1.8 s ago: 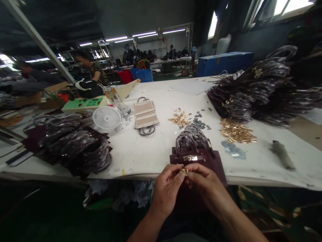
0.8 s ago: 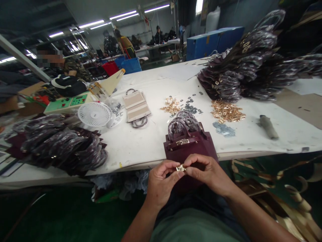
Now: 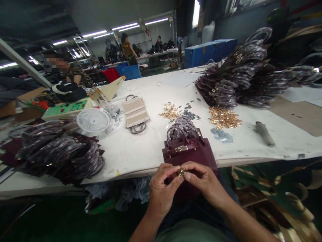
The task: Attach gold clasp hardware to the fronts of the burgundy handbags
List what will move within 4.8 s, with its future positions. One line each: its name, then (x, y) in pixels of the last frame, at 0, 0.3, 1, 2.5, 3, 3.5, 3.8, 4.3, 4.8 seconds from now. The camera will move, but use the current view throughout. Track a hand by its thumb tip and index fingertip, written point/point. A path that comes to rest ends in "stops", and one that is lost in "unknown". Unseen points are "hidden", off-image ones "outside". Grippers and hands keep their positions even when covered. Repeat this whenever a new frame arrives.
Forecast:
burgundy handbag panel with beige lining: (190, 160) (189, 165) (189, 164) hidden hidden (185, 164) (190, 166) stops
gold twist clasp: (182, 172) (178, 161) (186, 145) hidden hidden hidden (183, 149) hidden hidden
left hand: (182, 177)/(181, 169) (170, 163)/(158, 153) (169, 147)/(172, 144) unknown
right hand: (185, 175)/(182, 173) (180, 159)/(182, 165) (188, 146)/(185, 145) unknown

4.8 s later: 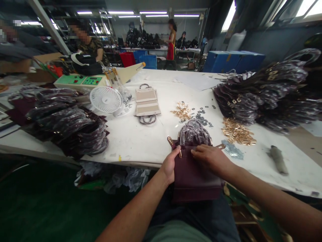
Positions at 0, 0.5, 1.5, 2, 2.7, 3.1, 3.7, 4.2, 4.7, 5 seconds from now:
burgundy handbag panel with beige lining: (195, 172) (194, 172) (212, 166) (169, 123) (150, 103) stops
burgundy handbag panel with beige lining: hidden hidden hidden (169, 169) hidden hidden (197, 165) (195, 160) (198, 155) (198, 155)
left hand: (181, 146)/(194, 149) (180, 146)/(193, 150) (212, 126)/(223, 125) (153, 144)/(150, 134) unknown
right hand: (196, 155)/(191, 154) (195, 153)/(191, 153) (186, 201)/(228, 181) unknown

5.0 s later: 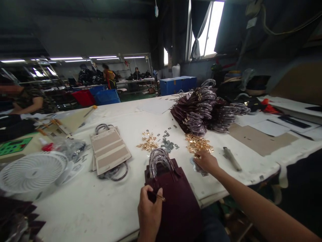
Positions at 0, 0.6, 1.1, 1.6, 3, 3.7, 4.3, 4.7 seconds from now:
burgundy handbag panel with beige lining: (174, 200) (172, 209) (172, 221) (171, 221) (173, 221) (174, 220) (170, 207) (167, 206)
small gold strap loop: (195, 155) (184, 171) (160, 199) (156, 205) (154, 205) (155, 204) hidden hidden
left hand: (159, 189)/(153, 191) (146, 195)/(146, 190) (149, 203)/(151, 199) (147, 205)/(151, 200) (149, 206)/(152, 200) (151, 200)/(152, 200) (149, 212)/(154, 205) (148, 215)/(151, 207)
right hand: (196, 158)/(196, 157) (186, 169)/(184, 168) (161, 205)/(159, 193) (157, 209)/(155, 200) (155, 208)/(154, 206) (156, 207)/(155, 205) (156, 217)/(155, 214) unknown

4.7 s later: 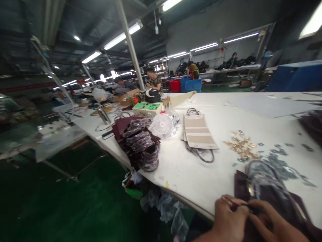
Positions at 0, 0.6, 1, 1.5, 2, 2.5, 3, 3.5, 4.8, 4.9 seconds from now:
burgundy handbag panel with beige lining: (274, 225) outside (285, 241) (285, 240) outside outside outside outside outside outside
small gold strap loop: hidden (251, 201) (253, 198) (247, 202) (252, 206) (257, 211) hidden hidden hidden hidden
small gold strap loop: hidden hidden hidden hidden outside (298, 229) outside outside outside outside
left hand: (244, 207)/(248, 205) (243, 193)/(240, 190) (246, 192)/(238, 187) (251, 196)/(238, 186) (295, 209)/(308, 202) (307, 214)/(312, 219) outside/(316, 210) (306, 229)/(302, 210) outside outside

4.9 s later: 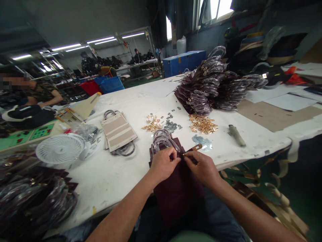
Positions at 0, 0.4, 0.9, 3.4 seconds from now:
burgundy handbag panel with beige lining: (176, 185) (176, 184) (178, 185) (159, 211)
left hand: (179, 159)/(175, 160) (178, 158)/(173, 159) (178, 160)/(172, 160) (171, 183)/(164, 169)
right hand: (187, 158)/(183, 157) (186, 159)/(183, 157) (186, 162)/(182, 154) (182, 165)/(183, 156)

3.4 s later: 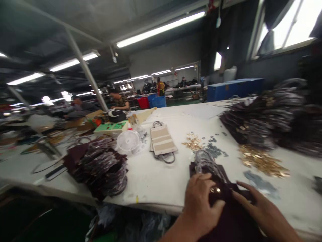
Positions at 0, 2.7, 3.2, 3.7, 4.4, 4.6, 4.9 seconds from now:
gold twist clasp: hidden hidden hidden outside (220, 241) outside (220, 236)

